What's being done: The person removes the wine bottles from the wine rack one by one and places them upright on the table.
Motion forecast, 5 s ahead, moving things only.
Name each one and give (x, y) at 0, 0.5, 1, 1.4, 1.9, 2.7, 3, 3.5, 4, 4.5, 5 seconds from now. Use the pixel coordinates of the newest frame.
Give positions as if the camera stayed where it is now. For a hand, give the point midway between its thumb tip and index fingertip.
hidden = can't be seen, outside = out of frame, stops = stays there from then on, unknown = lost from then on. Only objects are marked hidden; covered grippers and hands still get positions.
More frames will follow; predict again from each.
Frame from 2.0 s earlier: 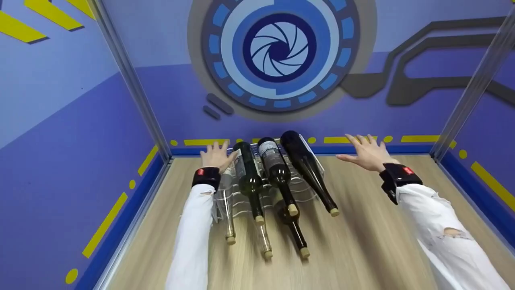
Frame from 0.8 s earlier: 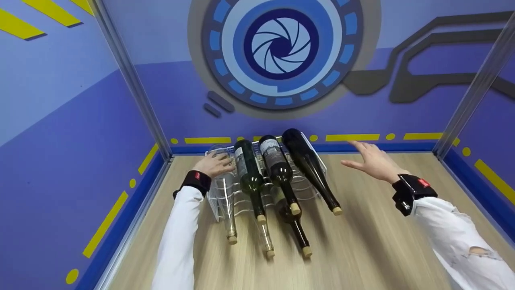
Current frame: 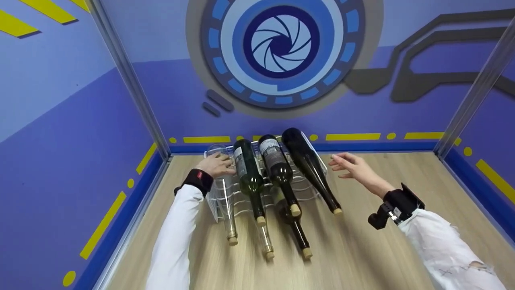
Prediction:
clear glass wine bottle: (224, 187) (222, 182) (226, 169) (233, 158) (265, 151) (304, 158) (318, 165) (330, 155) (337, 174) (338, 184) (356, 198)
left hand: (232, 175) (228, 173) (220, 167) (227, 161) (256, 159) (297, 174) (313, 181) (325, 176) (338, 194) (339, 200) (326, 194)
right hand: (335, 161) (335, 164) (332, 163) (330, 160) (315, 150) (324, 127) (330, 120) (338, 105) (337, 119) (333, 128) (347, 137)

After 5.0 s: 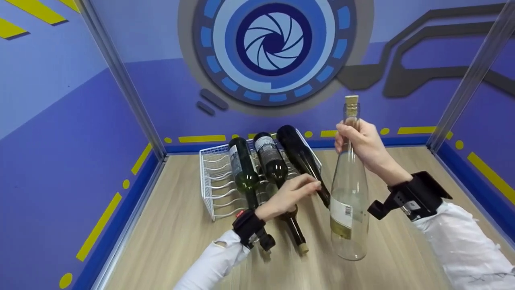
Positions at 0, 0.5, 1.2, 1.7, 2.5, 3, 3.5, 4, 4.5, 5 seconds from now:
clear glass wine bottle: (349, 192) (374, 191) (363, 165) (359, 161) (356, 158) stops
left hand: (321, 189) (302, 188) (295, 191) (291, 192) (289, 193) (289, 192) (290, 193) (285, 190) (271, 181) (247, 171)
right hand: (340, 132) (358, 138) (363, 132) (361, 130) (363, 127) (361, 127) (361, 128) (373, 121) (370, 117) (329, 152)

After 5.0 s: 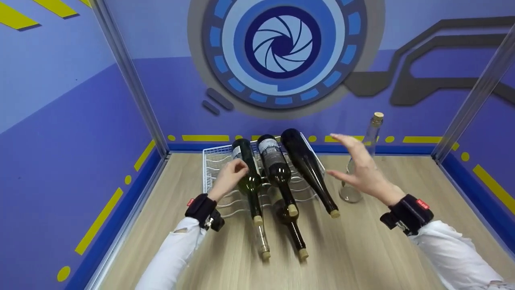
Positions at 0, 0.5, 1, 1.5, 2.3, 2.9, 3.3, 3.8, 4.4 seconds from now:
green wine bottle: (248, 172) (248, 172) (248, 172) (247, 172) (247, 172) (247, 174) (249, 171) (250, 164) (264, 159)
left hand: (250, 172) (240, 170) (249, 169) (253, 171) (253, 177) (255, 176) (255, 175) (255, 167) (268, 170)
right hand: (334, 158) (319, 187) (321, 199) (321, 204) (324, 207) (322, 207) (325, 203) (327, 199) (327, 191)

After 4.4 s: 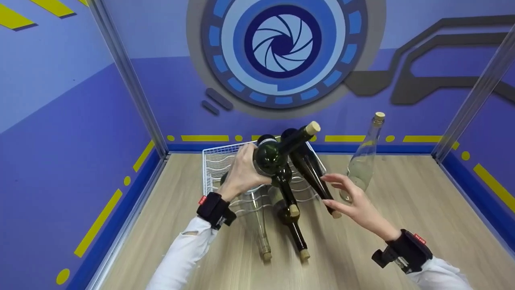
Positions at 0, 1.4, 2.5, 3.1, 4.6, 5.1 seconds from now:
green wine bottle: (266, 160) (288, 215) (318, 231) (322, 231) (328, 238) (339, 238)
left hand: (269, 170) (295, 219) (325, 234) (327, 236) (333, 242) (327, 231)
right hand: (328, 191) (327, 188) (336, 187) (326, 188) (328, 202) (338, 201)

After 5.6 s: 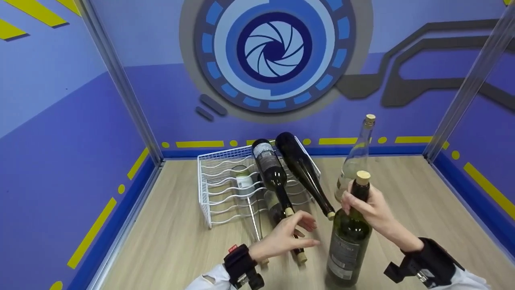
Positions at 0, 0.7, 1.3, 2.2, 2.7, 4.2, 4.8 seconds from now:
green wine bottle: (350, 235) (375, 216) (382, 189) (384, 173) (382, 171) stops
left hand: (319, 235) (313, 237) (303, 238) (288, 241) (286, 243) (289, 245) (274, 224)
right hand: (348, 199) (376, 182) (388, 155) (394, 143) (393, 143) (389, 139) (396, 136)

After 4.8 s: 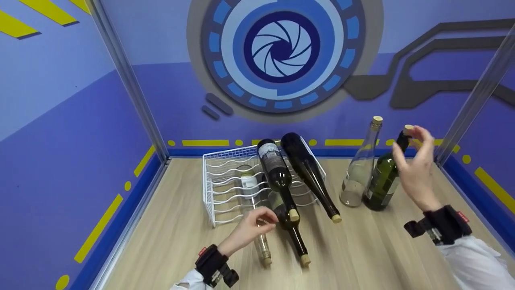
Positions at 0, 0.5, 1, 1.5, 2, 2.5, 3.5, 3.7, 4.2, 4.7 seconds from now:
dark wine bottle with gray label: (277, 172) (277, 172) (277, 172) (278, 172) (278, 173) (278, 173) (278, 161) (281, 162) (290, 158) (295, 176)
left hand: (278, 225) (270, 190) (271, 169) (278, 168) (283, 174) (284, 177) (280, 164) (283, 165) (295, 165) (301, 180)
right hand: (405, 139) (345, 188) (326, 214) (322, 223) (322, 226) (321, 225) (331, 210) (333, 201) (335, 191) unknown

